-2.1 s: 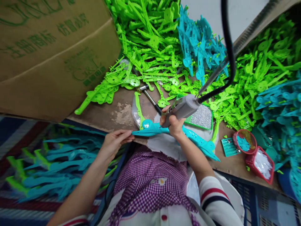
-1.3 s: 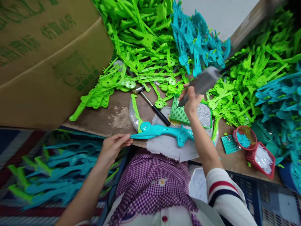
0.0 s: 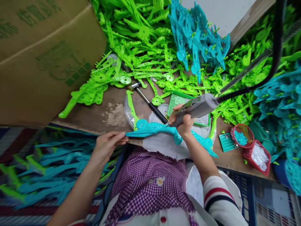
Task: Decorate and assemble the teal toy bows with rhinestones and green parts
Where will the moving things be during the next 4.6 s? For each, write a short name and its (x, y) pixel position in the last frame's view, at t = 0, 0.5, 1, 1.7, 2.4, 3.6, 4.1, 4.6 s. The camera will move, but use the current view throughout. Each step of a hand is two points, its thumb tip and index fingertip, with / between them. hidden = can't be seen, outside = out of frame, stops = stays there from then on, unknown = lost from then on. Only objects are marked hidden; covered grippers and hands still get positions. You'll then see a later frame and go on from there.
gray electric screwdriver: (197, 109) (179, 108) (196, 75) (196, 77) (247, 123) (229, 128) (211, 128) (212, 128)
teal toy bow with green limbs: (177, 134) (176, 134) (179, 133) (178, 134) (177, 134) (165, 134) stops
left hand: (125, 134)/(125, 133) (125, 134)/(125, 133) (125, 134)/(125, 133) (125, 135)/(123, 133) (166, 133)/(167, 126) (155, 134)/(157, 126) stops
right hand: (184, 116)/(170, 108) (163, 115)/(164, 116) (188, 77)/(180, 81) (189, 77)/(181, 77) (234, 129)/(215, 112) (218, 133)/(202, 124) (198, 133)/(193, 129) (198, 132)/(193, 130)

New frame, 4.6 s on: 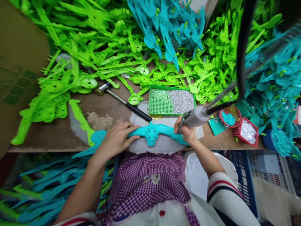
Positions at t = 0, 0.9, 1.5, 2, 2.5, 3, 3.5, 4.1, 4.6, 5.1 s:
gray electric screwdriver: (194, 118) (181, 75) (231, 121) (213, 119) (223, 114) (177, 74) (179, 75) (215, 83) (249, 144) (252, 140)
left hand: (139, 137)/(141, 127) (140, 135)/(141, 126) (140, 136)/(141, 126) (140, 135)/(141, 126) (140, 135)/(141, 126) (140, 135)/(141, 126) (140, 135)/(141, 126) (140, 135)/(141, 126) (160, 153)/(161, 143) (197, 139)/(199, 143)
right hand: (179, 126)/(176, 124) (173, 77)/(168, 81) (221, 129)/(204, 119) (198, 124)/(194, 121) (207, 116)/(196, 111) (167, 76)/(164, 82) (167, 76)/(164, 83) (203, 92)/(190, 92) (230, 147)/(211, 133) (235, 147)/(212, 132)

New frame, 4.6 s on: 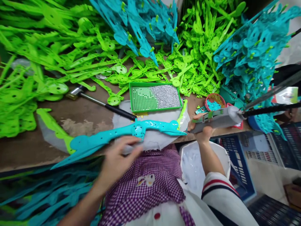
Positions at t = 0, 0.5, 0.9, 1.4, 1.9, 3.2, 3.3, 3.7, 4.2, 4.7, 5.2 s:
gray electric screwdriver: (219, 119) (227, 119) (215, 121) (207, 122) hidden hidden hidden hidden (132, 75) stops
teal toy bow with green limbs: (138, 130) (139, 130) (140, 130) (140, 130) (140, 130) (143, 135) (143, 135) (137, 139) (133, 135) (126, 130) (132, 128)
thin metal pick tool: hidden hidden hidden hidden hidden hidden hidden hidden hidden (188, 105) (189, 141)
left hand: (147, 148)/(148, 138) (186, 130)/(188, 133) (187, 132)/(189, 135) unknown
right hand: (208, 128)/(193, 120) (212, 127)/(194, 118) (202, 128)/(189, 120) (192, 126)/(185, 123) unknown

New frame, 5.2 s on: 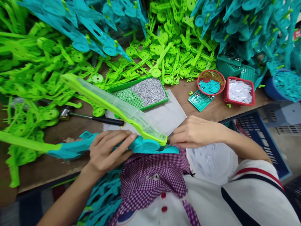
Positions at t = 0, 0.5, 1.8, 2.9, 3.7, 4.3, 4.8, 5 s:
teal toy bow with green limbs: (92, 143) (97, 138) (92, 140) (99, 137) (115, 129) (116, 127) (120, 127) (123, 126)
thin metal pick tool: (168, 141) (166, 144) (167, 144) (167, 146) (187, 116) (191, 111) stops
left hand: (133, 144)/(133, 136) (134, 138)/(137, 130) (134, 143)/(138, 134) (138, 139)/(143, 130) (145, 134)/(151, 122) (147, 129)/(152, 118) (163, 129)/(163, 125) (165, 124)/(163, 122)
right hand: (176, 145)/(175, 144) (177, 142)/(173, 141) (175, 143)/(174, 144) (177, 145)/(174, 144) (187, 115)/(184, 116) (170, 92)/(168, 93) (180, 94)/(179, 91) (183, 93)/(182, 90)

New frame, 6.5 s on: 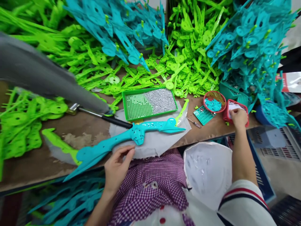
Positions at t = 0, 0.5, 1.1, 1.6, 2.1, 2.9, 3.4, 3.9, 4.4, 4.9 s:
teal toy bow with green limbs: (138, 133) (138, 133) (136, 135) (140, 132) (141, 133) (135, 137) (136, 138) (139, 137) (145, 133) (143, 136)
left hand: (133, 151)/(133, 148) (121, 158)/(122, 154) (128, 154)/(130, 149) (130, 154)/(131, 149) (131, 153)/(132, 148) (105, 168)/(103, 163) (73, 169)/(57, 165) (66, 167)/(72, 157) (71, 171)/(73, 162) (60, 169)/(68, 164)
right hand: (231, 111)/(233, 112) (239, 111)/(239, 111) (163, 122)/(166, 125) (158, 123)/(159, 125) (157, 123)/(159, 125) (150, 129)/(155, 130) (101, 160)/(107, 160) (100, 155)/(102, 154) (103, 159)/(101, 160) (103, 159)/(101, 160)

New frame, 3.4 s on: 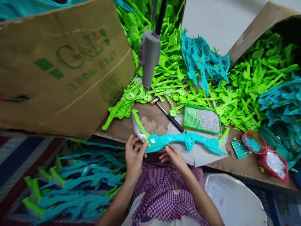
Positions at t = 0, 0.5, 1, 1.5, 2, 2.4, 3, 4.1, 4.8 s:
left hand: (146, 142)/(135, 134) (147, 139)/(148, 133) (148, 144)/(149, 137) (143, 139)/(146, 137) (142, 135)/(145, 136) (141, 132)/(142, 130) (145, 128)/(142, 125) (144, 132)/(139, 130) (168, 116)/(173, 116)
right hand: (166, 146)/(163, 148) (166, 141)/(163, 141) (167, 146)/(163, 146) (168, 146)/(162, 145) (167, 141)/(162, 143) (222, 145)/(218, 141) (231, 137)/(232, 136) (235, 154)/(232, 154) (201, 154)/(198, 158)

